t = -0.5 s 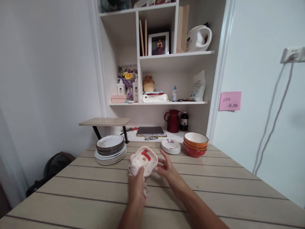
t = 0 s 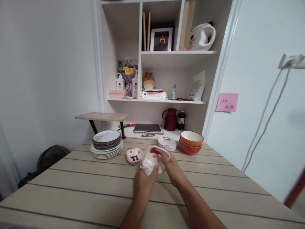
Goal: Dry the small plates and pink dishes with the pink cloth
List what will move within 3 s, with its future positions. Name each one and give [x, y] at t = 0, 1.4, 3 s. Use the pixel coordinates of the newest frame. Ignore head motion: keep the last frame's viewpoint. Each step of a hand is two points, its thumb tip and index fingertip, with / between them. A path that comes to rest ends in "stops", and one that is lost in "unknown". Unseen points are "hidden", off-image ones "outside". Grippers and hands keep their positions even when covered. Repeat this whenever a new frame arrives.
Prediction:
cream square dish with red pattern: [157, 158] [159, 168] [150, 157]
pink cloth: [148, 166] [147, 170] [152, 174]
left hand: [155, 166]/[151, 166] [151, 170]/[144, 165] [148, 162]/[151, 169]
right hand: [158, 154]/[154, 149] [162, 162]/[154, 161] [154, 157]/[153, 151]

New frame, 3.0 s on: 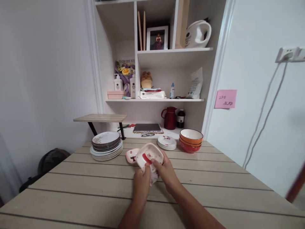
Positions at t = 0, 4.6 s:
cream square dish with red pattern: [150, 157] [166, 138]
pink cloth: [152, 174] [143, 178]
left hand: [148, 162]/[151, 169] [143, 176]/[144, 177]
right hand: [153, 157]/[153, 151] [173, 142]/[171, 137]

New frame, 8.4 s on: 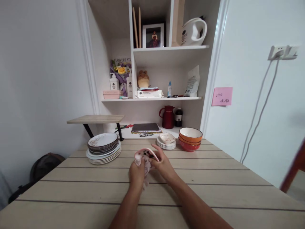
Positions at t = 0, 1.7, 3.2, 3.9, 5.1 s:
right hand: [150, 160]/[151, 146] [157, 152]/[154, 149] [150, 160]/[149, 147] [157, 156]/[151, 149] [155, 153]/[152, 154]

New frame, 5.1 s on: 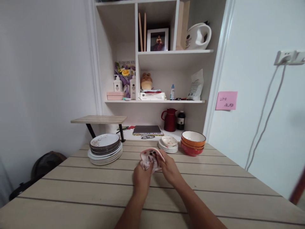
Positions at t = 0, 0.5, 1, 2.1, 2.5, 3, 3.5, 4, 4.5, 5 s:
pink square dish with cartoon figure: [153, 158] [155, 163] [150, 156] [149, 156] [151, 158] [152, 159] [156, 159] [152, 163] [159, 160] [157, 165]
pink cloth: [148, 162] [147, 165] [146, 164] [147, 164] [148, 165] [148, 166] [152, 169] [147, 166] [155, 172] [142, 159]
left hand: [151, 162]/[147, 164] [148, 162]/[148, 165] [148, 160]/[149, 170] unknown
right hand: [157, 155]/[154, 156] [158, 163]/[155, 154] [155, 156]/[152, 150] [153, 156]/[152, 150] [159, 162]/[154, 154] [158, 162]/[155, 151] [162, 159]/[156, 149] [157, 165]/[151, 151] [161, 156]/[159, 154] [160, 158]/[157, 155]

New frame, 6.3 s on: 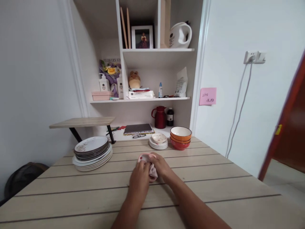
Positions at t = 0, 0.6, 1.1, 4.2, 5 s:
pink square dish with cartoon figure: [150, 167] [148, 172] [147, 170] [155, 154] [145, 165]
pink cloth: [149, 165] [138, 163] [134, 162] [133, 169] [139, 169]
left hand: [146, 175]/[151, 163] [135, 168]/[137, 153] [136, 160]/[134, 157] [147, 164]/[140, 164] unknown
right hand: [148, 156]/[145, 160] [143, 161]/[140, 164] [144, 159]/[139, 161] [156, 151]/[156, 149] [148, 160]/[146, 160]

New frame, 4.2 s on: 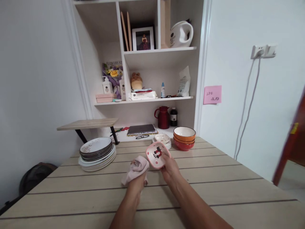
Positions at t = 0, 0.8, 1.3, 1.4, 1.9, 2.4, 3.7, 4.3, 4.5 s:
pink square dish with cartoon figure: [158, 155] [148, 166] [153, 161] [152, 161] [146, 162] [146, 160] [143, 159] [142, 159] [146, 162]
pink cloth: [136, 170] [142, 169] [145, 169] [150, 168] [145, 172] [142, 170] [138, 167] [135, 167] [125, 190]
right hand: [159, 151]/[159, 150] [151, 161]/[149, 161] [156, 161]/[149, 156] [157, 160]/[150, 155] [153, 164]/[142, 159] [150, 163]/[144, 155] [149, 162]/[144, 156] [152, 162]/[144, 151] [153, 162]/[145, 158]

